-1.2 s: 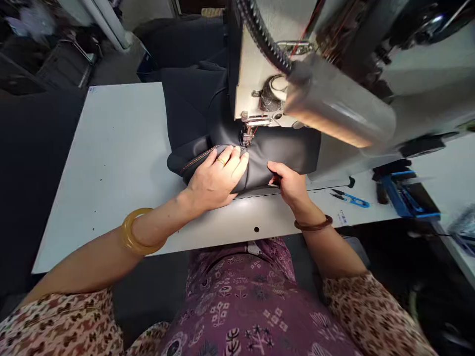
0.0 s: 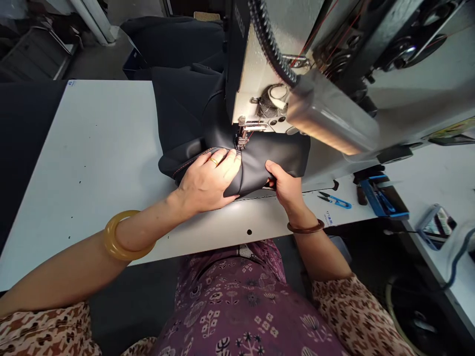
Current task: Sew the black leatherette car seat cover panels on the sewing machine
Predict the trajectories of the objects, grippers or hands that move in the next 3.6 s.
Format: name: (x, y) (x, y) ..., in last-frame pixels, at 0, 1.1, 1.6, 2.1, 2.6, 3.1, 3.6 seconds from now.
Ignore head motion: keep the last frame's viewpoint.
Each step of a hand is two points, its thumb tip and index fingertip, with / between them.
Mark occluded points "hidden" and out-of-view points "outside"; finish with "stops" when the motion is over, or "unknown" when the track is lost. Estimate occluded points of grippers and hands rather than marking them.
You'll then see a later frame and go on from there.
black leatherette seat cover: (210, 129) (212, 128) (219, 139) (213, 130) (212, 127) stops
left hand: (238, 191)/(240, 158) (234, 189)/(236, 154) (198, 175)/(224, 154) (222, 173)/(242, 169) (224, 168)/(241, 168) (230, 166)/(242, 166) (220, 171)/(228, 163)
right hand: (266, 163)/(270, 172) (263, 156)/(264, 161) (244, 184)/(242, 184) (259, 156)/(265, 166) (257, 149)/(263, 157) (255, 141)/(257, 138) (259, 141)/(261, 149)

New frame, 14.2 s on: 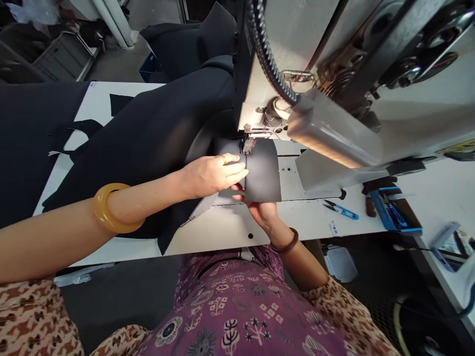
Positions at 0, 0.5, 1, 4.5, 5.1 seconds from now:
black leatherette seat cover: (163, 140) (161, 132) (150, 125) hidden hidden
left hand: (232, 175)/(244, 175) (226, 151)/(238, 162) (228, 142)/(233, 149) outside unknown
right hand: (256, 177)/(244, 177) (259, 170)/(266, 167) (261, 152)/(267, 153) unknown

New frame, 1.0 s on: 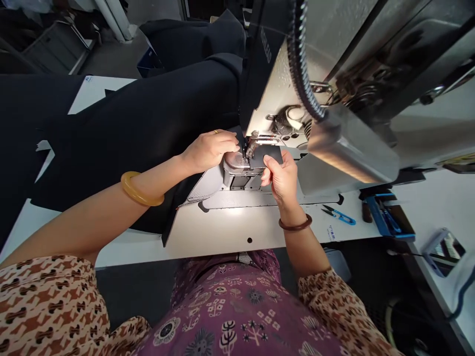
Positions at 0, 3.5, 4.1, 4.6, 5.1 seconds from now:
black leatherette seat cover: (152, 127) hidden hidden (201, 116) (201, 116)
left hand: (231, 145)/(236, 153) outside unknown

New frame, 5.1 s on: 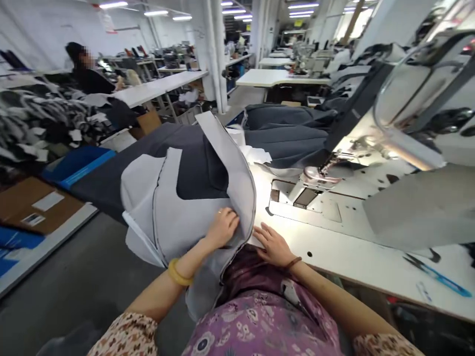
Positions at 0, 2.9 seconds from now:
black seat cover with grey backing: (193, 198) (240, 201)
left hand: (240, 220)/(239, 222) (327, 264)/(325, 268)
right hand: (258, 248)/(252, 234) (303, 210)/(291, 193)

